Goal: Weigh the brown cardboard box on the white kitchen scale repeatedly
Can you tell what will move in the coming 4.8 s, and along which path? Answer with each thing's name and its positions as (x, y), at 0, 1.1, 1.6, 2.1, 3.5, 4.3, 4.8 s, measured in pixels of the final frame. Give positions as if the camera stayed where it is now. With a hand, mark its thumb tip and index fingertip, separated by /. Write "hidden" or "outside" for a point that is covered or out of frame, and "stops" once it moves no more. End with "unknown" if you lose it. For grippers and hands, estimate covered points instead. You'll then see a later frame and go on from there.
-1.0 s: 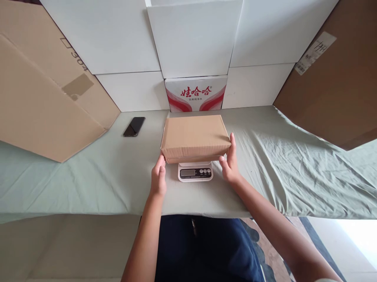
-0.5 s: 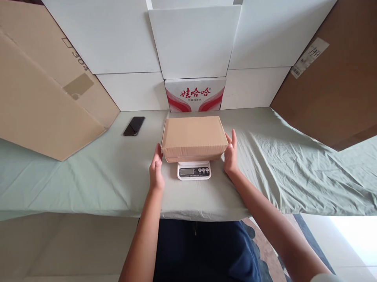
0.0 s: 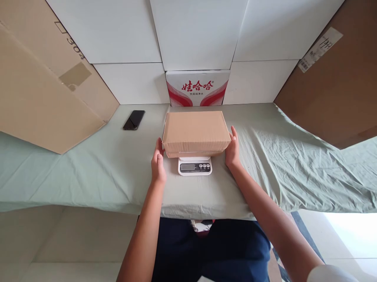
small brown cardboard box: (196, 133) (196, 133) (196, 133) (196, 133) (196, 133) (196, 119) (199, 109)
left hand: (158, 153)/(159, 138) (155, 150)/(160, 147) (151, 150)/(148, 166) (150, 149)/(147, 167) (138, 155)/(140, 169) (158, 134)/(162, 124) (172, 121)/(176, 119)
right hand: (234, 136)/(231, 127) (229, 134)/(223, 129) (226, 135)/(222, 139) (228, 137)/(234, 147) (235, 134)/(233, 142) (217, 135)/(224, 118) (213, 124)/(226, 106)

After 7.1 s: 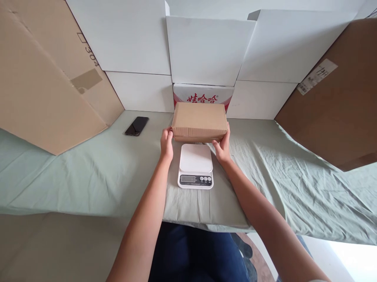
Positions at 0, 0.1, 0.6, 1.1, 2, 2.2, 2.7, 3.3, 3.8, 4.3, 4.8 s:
small brown cardboard box: (200, 122) (200, 121) (207, 146) (203, 146) stops
left hand: (171, 130)/(174, 129) (171, 133)/(172, 129) (170, 166)/(172, 154) (171, 162)/(171, 152) (155, 160)/(155, 153) (157, 159)/(158, 154) (157, 159)/(159, 155) (157, 159)/(160, 156) stops
right hand: (213, 140)/(226, 121) (214, 144)/(231, 122) (226, 171)/(241, 149) (222, 169)/(236, 147) (252, 156)/(256, 147) (247, 155)/(253, 145) (243, 154)/(244, 145) (241, 153)/(237, 147) (239, 153)/(234, 148) (238, 152)/(232, 149) (238, 152)/(231, 150)

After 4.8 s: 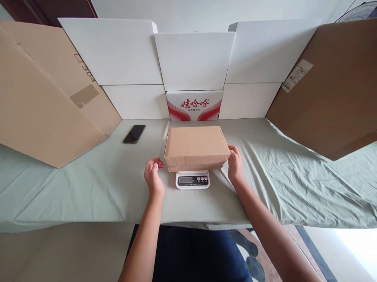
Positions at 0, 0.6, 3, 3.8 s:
small brown cardboard box: (197, 147) (197, 147) (197, 147) (192, 128)
left hand: (156, 163)/(159, 161) (156, 164)/(160, 161) (162, 137)/(166, 139) (165, 136)/(169, 134)
right hand: (230, 150)/(224, 149) (228, 151)/(223, 150) (215, 136)/(214, 130) (209, 137)/(213, 123)

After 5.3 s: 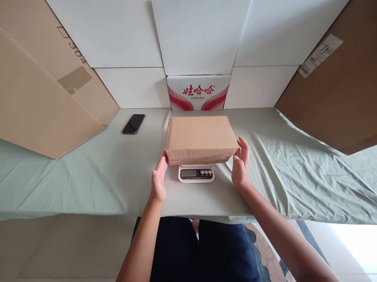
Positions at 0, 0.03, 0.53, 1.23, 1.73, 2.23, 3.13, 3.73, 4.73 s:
small brown cardboard box: (200, 139) (200, 139) (201, 137) (196, 120) (196, 120) (196, 120) (200, 134) (200, 139) (200, 139)
left hand: (151, 170)/(165, 151) (151, 170)/(165, 151) (159, 169)/(168, 148) (164, 126)/(170, 123) (167, 126)/(174, 124) (163, 125)/(170, 122) (163, 169)/(168, 147) (161, 169)/(164, 150) (162, 170)/(167, 150)
right hand: (234, 156)/(238, 139) (234, 155)/(239, 138) (223, 156)/(238, 132) (217, 126)/(223, 113) (217, 126)/(216, 115) (217, 128)/(218, 115) (224, 159)/(234, 135) (224, 162)/(233, 138) (225, 163)/(235, 139)

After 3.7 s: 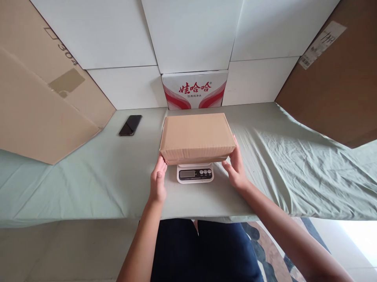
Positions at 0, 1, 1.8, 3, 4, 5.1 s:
small brown cardboard box: (197, 139) (197, 138) (192, 117) (194, 116) (196, 138) (194, 106)
left hand: (158, 171)/(161, 151) (159, 172)/(164, 151) (166, 127)/(172, 124) (168, 128)/(172, 123) (155, 174)/(164, 150) (157, 122)/(169, 111)
right hand: (223, 161)/(232, 136) (224, 162)/(233, 136) (210, 126)/(217, 113) (209, 127)/(220, 109) (220, 158)/(232, 132) (222, 114)/(230, 95)

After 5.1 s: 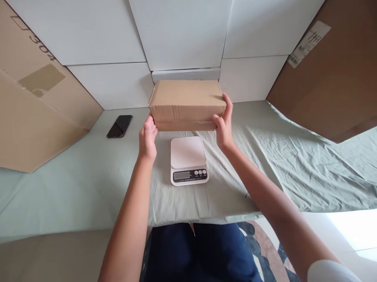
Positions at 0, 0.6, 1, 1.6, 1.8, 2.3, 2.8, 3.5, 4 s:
small brown cardboard box: (187, 105) (186, 117) (186, 117) (188, 112) (184, 119) (188, 138) (187, 139) (188, 139) (189, 134)
left hand: (147, 123)/(160, 111) (155, 126)/(164, 122) (152, 126)/(159, 121) (161, 139)/(164, 124) (151, 163)/(155, 139) (150, 179)/(156, 153) (150, 177)/(155, 152) (150, 177)/(153, 152) (149, 172)/(155, 146)
right hand: (216, 113)/(224, 93) (206, 119)/(208, 108) (210, 120)/(210, 107) (207, 131)/(222, 106) (209, 148)/(225, 116) (212, 160)/(227, 132) (212, 161)/(225, 132) (214, 159)/(227, 131) (219, 153)/(228, 124)

